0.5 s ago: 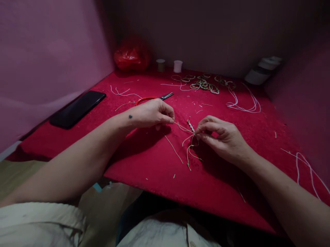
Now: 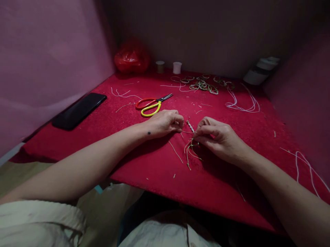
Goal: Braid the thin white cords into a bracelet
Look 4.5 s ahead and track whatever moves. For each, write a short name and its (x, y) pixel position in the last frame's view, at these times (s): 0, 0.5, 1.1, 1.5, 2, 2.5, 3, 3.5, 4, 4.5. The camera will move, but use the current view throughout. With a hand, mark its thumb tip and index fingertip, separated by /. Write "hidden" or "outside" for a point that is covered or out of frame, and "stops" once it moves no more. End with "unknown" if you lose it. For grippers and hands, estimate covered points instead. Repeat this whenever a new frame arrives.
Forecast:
left hand: (180, 129)/(180, 131) (175, 122)/(172, 124) (174, 117)/(171, 119) (173, 116)/(171, 118) (173, 113)/(170, 116) (181, 115)/(179, 122) (196, 124)/(197, 128) (185, 107)/(184, 110) (182, 105)/(181, 109) (184, 113)/(183, 113)
right hand: (197, 137)/(195, 142) (199, 137)/(197, 141) (196, 137)/(197, 131) (194, 138)/(193, 125) (194, 137)/(197, 137) (198, 133)/(201, 133) (192, 140)/(196, 141) (193, 143)/(195, 144) (194, 144)/(195, 144) (197, 136)/(193, 134)

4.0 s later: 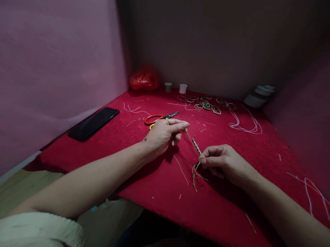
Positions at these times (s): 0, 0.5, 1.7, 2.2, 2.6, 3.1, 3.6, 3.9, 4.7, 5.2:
left hand: (189, 125)/(188, 128) (192, 132)/(190, 132) (200, 148)/(199, 149) (201, 146)/(199, 153) (200, 147)/(198, 156) (198, 147)/(199, 152) (201, 145)/(196, 153) (200, 145)/(195, 153) (199, 151)/(195, 157) (201, 149)/(200, 153)
right hand: (201, 163)/(202, 163) (203, 155)/(200, 152) (203, 150)/(201, 152) (204, 153)/(201, 153) (201, 153)/(197, 155) (205, 143)/(208, 145) (202, 147)/(202, 143) (203, 147)/(203, 146) (206, 143)/(208, 144) (204, 146)/(207, 146)

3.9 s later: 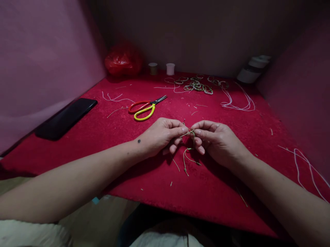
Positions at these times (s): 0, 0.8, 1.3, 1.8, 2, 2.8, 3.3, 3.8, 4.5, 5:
left hand: (189, 129)/(184, 138) (188, 135)/(185, 143) (190, 134)/(189, 138) (187, 135)/(185, 137) (187, 136)/(185, 138) (187, 134)/(184, 138) (189, 135)/(187, 140) (187, 133)/(186, 137) (190, 136)/(194, 137) (191, 136)/(187, 135)
right hand: (192, 131)/(193, 130) (195, 126)/(198, 128) (193, 130)/(197, 129) (204, 120)/(206, 121) (208, 121)/(206, 113) (190, 138)/(187, 141) (188, 137)/(190, 147) (187, 137)/(188, 148) (192, 127)/(192, 128) (190, 135)/(192, 127)

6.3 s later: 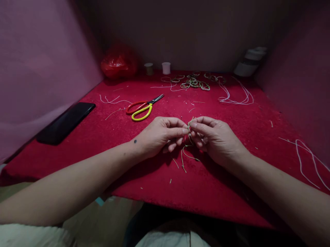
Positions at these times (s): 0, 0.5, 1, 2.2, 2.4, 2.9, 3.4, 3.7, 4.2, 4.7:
left hand: (190, 131)/(188, 134) (188, 130)/(186, 131) (187, 129)/(186, 131) (170, 127)/(177, 123) (184, 132)/(191, 132) (188, 133)/(186, 140) (188, 132)/(186, 140) (187, 129)/(185, 136) (187, 127)/(185, 133) (186, 126)/(183, 135)
right hand: (189, 123)/(192, 127) (189, 125)/(191, 126) (189, 129)/(192, 129) (190, 127)/(194, 129) (189, 129)/(192, 130) (187, 131)/(190, 131) (189, 132)/(192, 133) (188, 132)/(191, 130) (189, 126)/(192, 127) (191, 125)/(194, 126)

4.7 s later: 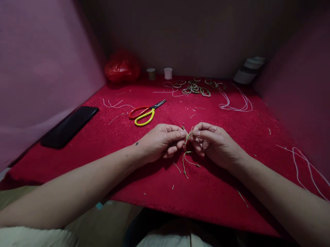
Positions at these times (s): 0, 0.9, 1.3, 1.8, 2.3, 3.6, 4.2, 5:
left hand: (188, 133)/(186, 141) (189, 135)/(185, 137) (190, 135)/(186, 137) (189, 135)/(187, 137) (188, 135)/(189, 137) (187, 139)/(187, 143) (187, 136)/(187, 142) (178, 133)/(178, 136)
right hand: (193, 133)/(196, 133) (192, 136)/(188, 138) (195, 134)/(188, 134) (191, 130)/(188, 130) (188, 133)/(190, 133) (185, 134)/(189, 140) (185, 137)/(188, 140) (192, 136)/(197, 142)

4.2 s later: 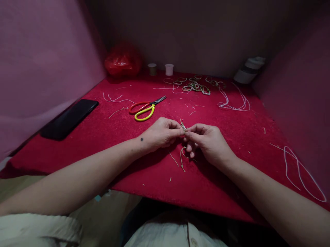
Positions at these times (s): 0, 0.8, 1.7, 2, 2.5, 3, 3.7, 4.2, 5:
braided cord bracelet: (185, 134) (189, 136) (191, 138) (189, 136) (189, 134) (187, 134) (188, 135) (187, 138) (185, 138)
left hand: (185, 132)/(185, 137) (176, 129)/(177, 132) (187, 131)/(187, 133) (183, 125)/(181, 128) (183, 132)/(182, 138) (186, 133)/(184, 136) (187, 134)/(187, 134) (189, 128)/(185, 132) (186, 120)/(182, 123)
right hand: (183, 133)/(186, 136) (191, 132)/(194, 138) (190, 130)/(193, 135) (189, 130)/(193, 135) (190, 130)/(192, 136) (187, 131)/(191, 138) (188, 131)/(193, 137) (187, 140)/(191, 143) (186, 144)/(191, 146)

